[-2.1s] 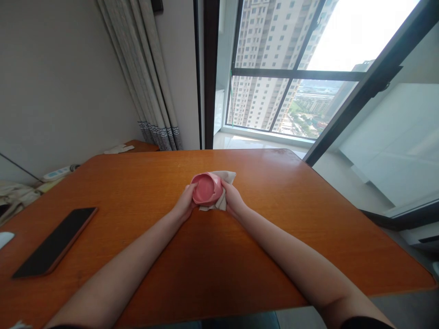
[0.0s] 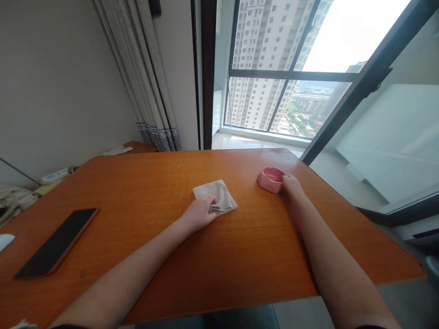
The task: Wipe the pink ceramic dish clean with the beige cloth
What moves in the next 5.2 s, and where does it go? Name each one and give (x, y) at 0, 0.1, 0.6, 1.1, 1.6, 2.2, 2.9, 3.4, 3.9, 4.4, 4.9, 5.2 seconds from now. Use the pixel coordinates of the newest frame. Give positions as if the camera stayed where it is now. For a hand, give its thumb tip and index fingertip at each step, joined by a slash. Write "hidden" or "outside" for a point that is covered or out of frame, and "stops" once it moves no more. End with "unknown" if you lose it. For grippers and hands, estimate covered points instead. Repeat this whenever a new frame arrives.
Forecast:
beige cloth: (216, 196) (216, 196) (198, 194) (204, 195) (203, 196) (203, 197) (202, 196) (203, 191) (202, 195) (239, 212) (289, 216) (292, 215)
left hand: (213, 212)/(217, 208) (214, 208)/(214, 207) (175, 187)/(174, 187) (176, 193)/(172, 179) (174, 196)/(175, 188) (175, 196)/(171, 189) (174, 196)/(169, 181) (199, 200)/(202, 185) (216, 210)/(216, 202) (213, 214)/(218, 213) (213, 214)/(218, 214) (211, 219)/(217, 217)
right hand: (284, 174)/(282, 171) (286, 169)/(287, 163) (222, 206)/(224, 203) (229, 194)/(230, 183) (232, 194)/(228, 188) (235, 200)/(231, 193) (222, 203)/(223, 190) (215, 211)/(213, 196) (225, 196)/(218, 188) (256, 217)/(247, 207) (293, 213)/(283, 205) (213, 221)/(197, 202)

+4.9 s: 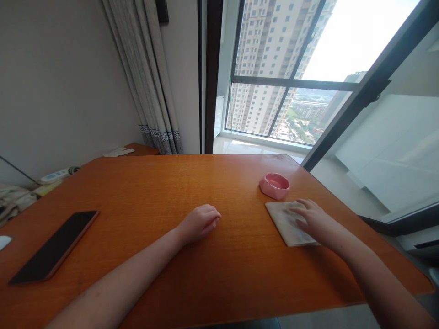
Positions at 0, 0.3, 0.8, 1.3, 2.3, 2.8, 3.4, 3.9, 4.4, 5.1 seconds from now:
pink faceted ceramic dish: (275, 186) (275, 186) (275, 186) (275, 186) (274, 183) (231, 189) (165, 184) (148, 185) stops
beige cloth: (294, 223) (297, 223) (297, 223) (297, 223) (297, 223) (297, 223) (297, 223) (283, 229) (235, 230) (200, 233)
left hand: (216, 219)/(221, 220) (214, 225)/(219, 222) (206, 220)/(211, 218) (206, 220)/(211, 217) (212, 217)/(204, 221) (210, 210)/(213, 199) (173, 197)/(162, 195) (157, 195)/(146, 195) (156, 196)/(146, 195) (203, 241)/(209, 216)
right hand: (298, 220)/(287, 212) (217, 227)/(201, 207) (204, 216)/(191, 205) (204, 217)/(190, 205) (264, 190)/(270, 183) (232, 206)/(236, 203) (250, 188)/(250, 186) (262, 214)/(273, 220) (229, 206)/(238, 211) (232, 195)/(233, 197)

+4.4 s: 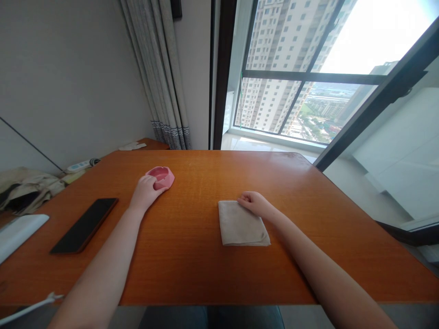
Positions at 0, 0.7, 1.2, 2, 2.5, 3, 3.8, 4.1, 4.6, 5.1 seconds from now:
pink faceted ceramic dish: (160, 178) (161, 179) (161, 179) (161, 179) (161, 179) (161, 179) (161, 179) (161, 179) (161, 178) (198, 180)
beige cloth: (242, 223) (210, 222) (144, 217) (138, 219) stops
left hand: (168, 187)/(159, 187) (211, 231)/(217, 208) (133, 217)/(143, 206) (214, 201)/(217, 203) (224, 216)/(231, 215) (221, 212)/(229, 209) (223, 212)/(228, 212) (213, 199)/(219, 198) (173, 183)/(168, 180) (207, 190)/(203, 188)
right hand: (237, 201)/(246, 206) (241, 190)/(242, 192) (238, 193)/(238, 195) (231, 196)/(230, 191) (226, 213)/(215, 203) (222, 209)/(211, 201) (222, 208)/(210, 199) (220, 205)/(216, 186) (247, 183)/(247, 170) (247, 184)/(246, 175)

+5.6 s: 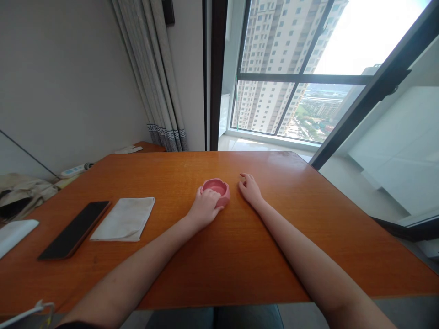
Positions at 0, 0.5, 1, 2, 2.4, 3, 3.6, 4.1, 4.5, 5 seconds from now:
pink faceted ceramic dish: (215, 193) (215, 193) (215, 193) (212, 190) (212, 182) (210, 184) (207, 183) (210, 185) (213, 181) (210, 185)
beige cloth: (126, 219) (126, 219) (148, 221) (219, 195) (220, 188) (219, 191) (217, 195) stops
left hand: (223, 207)/(221, 202) (146, 197)/(142, 190) (152, 207)/(144, 189) (208, 189)/(208, 180) (207, 185)/(202, 173) (211, 189)/(201, 174) (204, 186)/(200, 173) (204, 189)/(201, 172) (212, 189)/(198, 171) (206, 189)/(201, 174)
right hand: (240, 182)/(239, 175) (240, 183)/(236, 180) (239, 183)/(235, 180) (215, 210)/(215, 204) (218, 199)/(212, 199) (217, 197)/(216, 198) (218, 198)/(217, 200) (217, 201)/(214, 200) (216, 199)/(214, 199) (218, 205)/(213, 200)

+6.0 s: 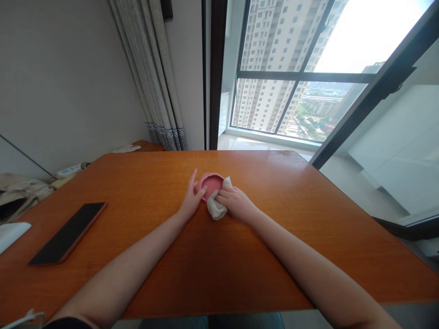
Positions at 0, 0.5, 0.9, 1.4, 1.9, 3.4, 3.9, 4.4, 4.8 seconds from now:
beige cloth: (218, 200) (220, 198) (219, 199) (220, 199) (220, 200) (220, 200) (231, 187) (215, 200) (222, 197)
left hand: (205, 187)/(196, 171) (206, 188)/(200, 174) (209, 189)/(199, 174) (211, 190)/(200, 174) (209, 191)/(197, 173) (209, 189)/(199, 172) (207, 186)/(205, 175) unknown
right hand: (217, 201)/(216, 202) (219, 199)/(215, 198) (219, 199)/(216, 199) (219, 199)/(218, 199) (218, 201)/(217, 201) (218, 201)/(218, 202) (227, 194)/(226, 174) (215, 202)/(211, 191) (220, 201)/(213, 190)

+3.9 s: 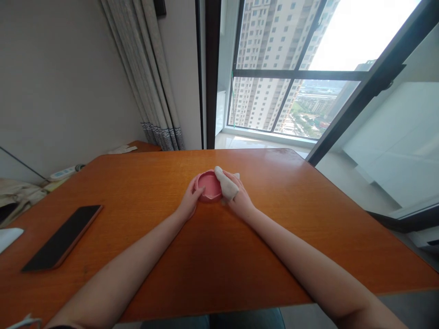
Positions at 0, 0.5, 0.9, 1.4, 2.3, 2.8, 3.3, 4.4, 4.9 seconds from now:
beige cloth: (228, 186) (213, 199) (220, 195) (221, 196) (213, 199) (212, 199) (213, 200) (213, 199) (217, 195)
right hand: (225, 193)/(223, 172) (213, 201)/(208, 190) (218, 200)/(210, 189) (219, 198)/(214, 196) (213, 198)/(212, 196) (211, 201)/(210, 197) (213, 202)/(206, 190) (210, 200)/(205, 190) (217, 196)/(212, 185)

